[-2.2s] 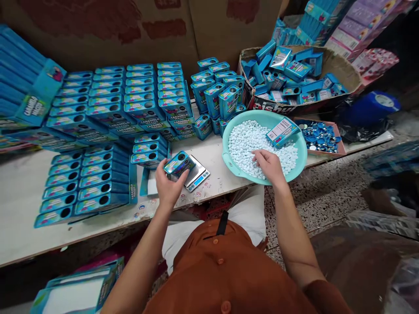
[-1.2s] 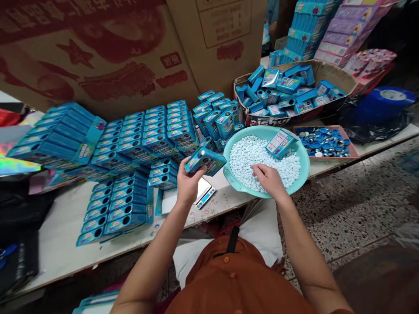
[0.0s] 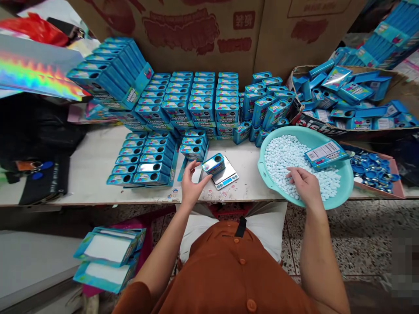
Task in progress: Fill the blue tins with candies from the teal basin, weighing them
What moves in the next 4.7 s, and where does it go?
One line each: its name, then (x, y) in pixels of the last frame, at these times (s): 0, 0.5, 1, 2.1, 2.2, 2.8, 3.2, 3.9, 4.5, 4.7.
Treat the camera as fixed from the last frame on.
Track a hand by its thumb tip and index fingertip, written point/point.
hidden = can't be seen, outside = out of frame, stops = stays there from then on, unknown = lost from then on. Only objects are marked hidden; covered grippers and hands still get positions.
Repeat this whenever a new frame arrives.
blue candy tin: (213, 165) (213, 165) (213, 165) (213, 165) (213, 165) (256, 144) (270, 145) (247, 148) (214, 164) (214, 164)
left hand: (210, 175)/(197, 162) (210, 174)/(198, 160) (211, 173)/(199, 158) (209, 180)/(194, 167) (214, 176)/(199, 161) (252, 154)/(250, 139) (263, 151)/(269, 141) (253, 158)/(244, 147) (220, 171)/(210, 160) (213, 176)/(198, 164)

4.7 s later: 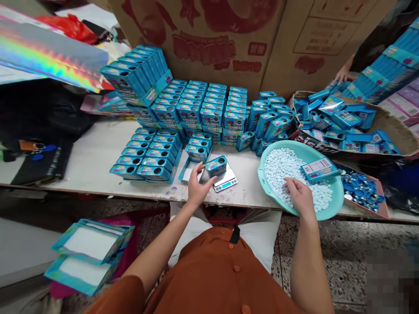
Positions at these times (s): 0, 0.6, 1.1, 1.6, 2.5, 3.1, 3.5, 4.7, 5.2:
blue candy tin: (216, 167) (216, 167) (216, 167) (216, 167) (216, 167) (216, 167) (217, 167) (195, 153) (196, 157)
left hand: (214, 177)/(202, 164) (182, 190)/(173, 186) (186, 189)/(178, 184) (182, 190)/(175, 184) (199, 175)/(194, 165) (210, 165)/(207, 156) (221, 167)/(219, 154) (192, 162)/(200, 155) (199, 168)/(204, 148)
right hand: (287, 179)/(282, 181) (277, 183)/(278, 179) (269, 184)/(271, 183) (270, 183)/(271, 186) (233, 161)/(229, 156) (292, 192)/(288, 191) stops

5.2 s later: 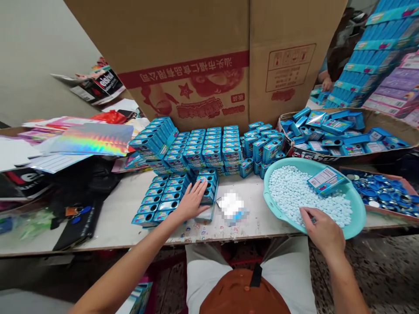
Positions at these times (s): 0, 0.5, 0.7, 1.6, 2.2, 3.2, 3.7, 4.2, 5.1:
blue candy tin: (246, 167) (246, 166) (246, 165) (231, 197) (230, 195) (230, 195) (230, 193) (215, 206) (202, 204)
left hand: (209, 202)/(210, 182) (250, 171)/(239, 167) (250, 169)/(241, 167) (230, 203)/(226, 196) (210, 224)/(207, 219) (206, 233)/(208, 233) (225, 200)/(219, 187) (212, 212)/(216, 197) (202, 208)/(209, 199)

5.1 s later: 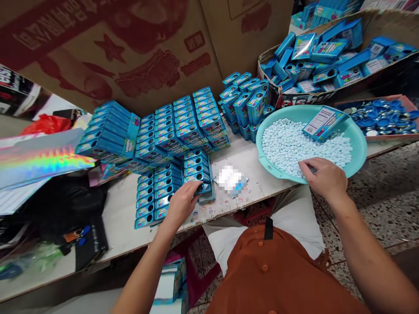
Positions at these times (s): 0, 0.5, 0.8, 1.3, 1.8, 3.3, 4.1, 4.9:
blue candy tin: (257, 106) (257, 106) (257, 106) (257, 103) (230, 151) (220, 176) stops
left hand: (199, 193)/(203, 183) (207, 191)/(197, 171) (227, 154)/(219, 134) (262, 113)/(263, 104) (229, 158)/(226, 152) (197, 216)/(204, 216) (190, 211)/(196, 211) unknown
right hand: (302, 164)/(301, 166) (301, 164)/(301, 167) (300, 164)/(299, 168) (302, 164)/(299, 168) (303, 164)/(301, 165) (303, 162)/(305, 161) (276, 164)/(281, 166) (276, 157)/(290, 163)

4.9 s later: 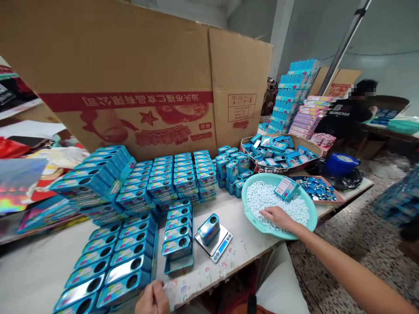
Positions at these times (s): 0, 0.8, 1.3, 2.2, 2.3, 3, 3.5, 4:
handful of pale candies: (263, 214) (219, 203) (215, 206) (214, 209) (214, 209) (213, 206) (215, 205) (220, 203)
right hand: (260, 211)/(271, 217) (217, 193)/(218, 198) (213, 191)/(214, 200) (211, 192)/(213, 202) (210, 192)/(212, 202) (210, 190)/(214, 201) (213, 190)/(215, 201) (217, 187)/(221, 199)

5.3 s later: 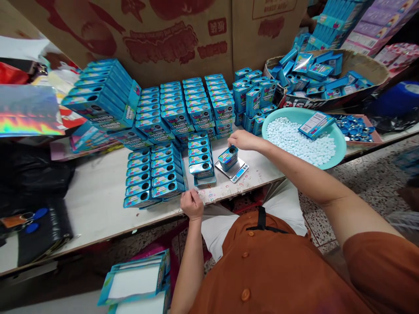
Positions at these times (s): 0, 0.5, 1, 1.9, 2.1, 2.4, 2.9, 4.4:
blue candy tin: (228, 159) (228, 159) (228, 159) (208, 181) (204, 180) (204, 180) (210, 171) (207, 173)
left hand: (193, 191)/(197, 194) (193, 191)/(197, 194) (190, 191)/(197, 194) (205, 188)/(212, 174) (197, 189)/(207, 175) (200, 187)/(207, 175) (222, 174)/(214, 154) (219, 173)/(203, 157)
right hand: (228, 142)/(229, 149) (229, 139)/(230, 147) (275, 133)/(272, 139) (291, 146)/(286, 148) stops

